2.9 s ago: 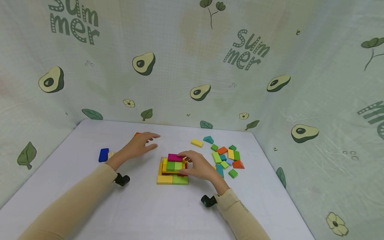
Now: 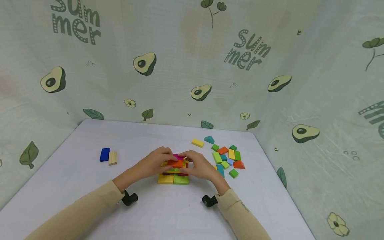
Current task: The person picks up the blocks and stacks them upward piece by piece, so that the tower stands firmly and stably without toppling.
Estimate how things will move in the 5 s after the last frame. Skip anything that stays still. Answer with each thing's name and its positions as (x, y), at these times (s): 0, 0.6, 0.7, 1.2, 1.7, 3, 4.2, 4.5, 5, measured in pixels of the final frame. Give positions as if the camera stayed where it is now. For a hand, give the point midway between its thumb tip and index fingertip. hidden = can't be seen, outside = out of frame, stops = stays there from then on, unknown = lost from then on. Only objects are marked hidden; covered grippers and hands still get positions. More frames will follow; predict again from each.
natural wood block: (113, 158) (113, 158) (113, 158) (113, 158) (113, 158) (131, 158) (176, 156) stops
left hand: (175, 168) (175, 169) (175, 169) (163, 161) (118, 163) (128, 159) (173, 157) (173, 157) (154, 150)

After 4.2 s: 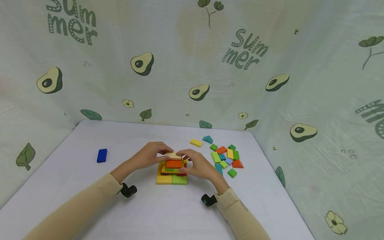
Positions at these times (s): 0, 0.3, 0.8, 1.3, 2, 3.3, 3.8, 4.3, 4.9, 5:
dark blue rectangular block: (102, 155) (102, 155) (102, 155) (102, 155) (104, 158) (149, 158) (169, 161) (173, 162) stops
left hand: (171, 157) (172, 157) (152, 151) (114, 154) (105, 162) (146, 160) (166, 164) (170, 165) (172, 158) (172, 159)

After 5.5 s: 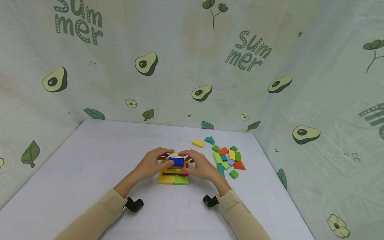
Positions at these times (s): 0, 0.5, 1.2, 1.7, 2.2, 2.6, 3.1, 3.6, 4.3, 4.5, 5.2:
yellow rectangular block: (199, 143) (199, 143) (199, 143) (198, 144) (196, 147) (186, 148) (178, 153) stops
right hand: (180, 164) (180, 164) (197, 144) (200, 146) (199, 148) (189, 150) (181, 155) (180, 155) (183, 155) (194, 155) (222, 174)

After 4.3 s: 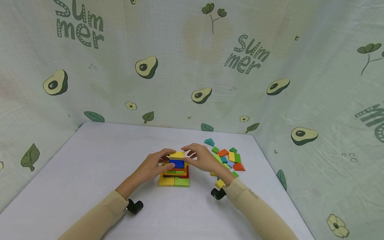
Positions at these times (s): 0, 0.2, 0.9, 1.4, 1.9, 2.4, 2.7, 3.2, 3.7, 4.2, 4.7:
teal rectangular block: (220, 172) (220, 172) (221, 174) (214, 173) (212, 174) (194, 162) (181, 160) (177, 161) stops
small yellow square block: (213, 174) (213, 174) (213, 174) (209, 168) stops
right hand: (183, 157) (194, 157) (222, 176) (217, 175) (215, 176) (197, 166) (184, 163) (181, 165) stops

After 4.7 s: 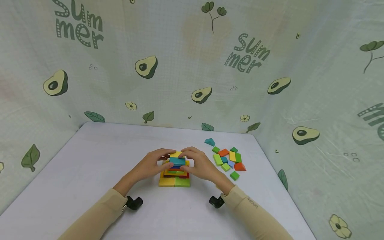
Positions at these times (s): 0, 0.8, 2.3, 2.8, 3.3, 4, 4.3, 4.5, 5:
lime green rectangular block: (218, 159) (218, 159) (216, 166) (215, 167) (213, 170) (187, 153) (179, 154) stops
right hand: (180, 165) (213, 161) (215, 172) (216, 171) (215, 172) (188, 157) (181, 155) stops

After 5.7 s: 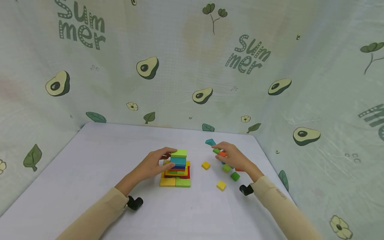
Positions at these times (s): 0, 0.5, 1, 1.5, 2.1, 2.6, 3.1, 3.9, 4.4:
orange rectangular block: (223, 154) (224, 154) (222, 154) (205, 152) (183, 158) (180, 159) stops
right hand: (215, 154) (225, 154) (224, 156) (207, 156) (183, 161) (180, 163) (183, 163) (221, 166) (207, 169)

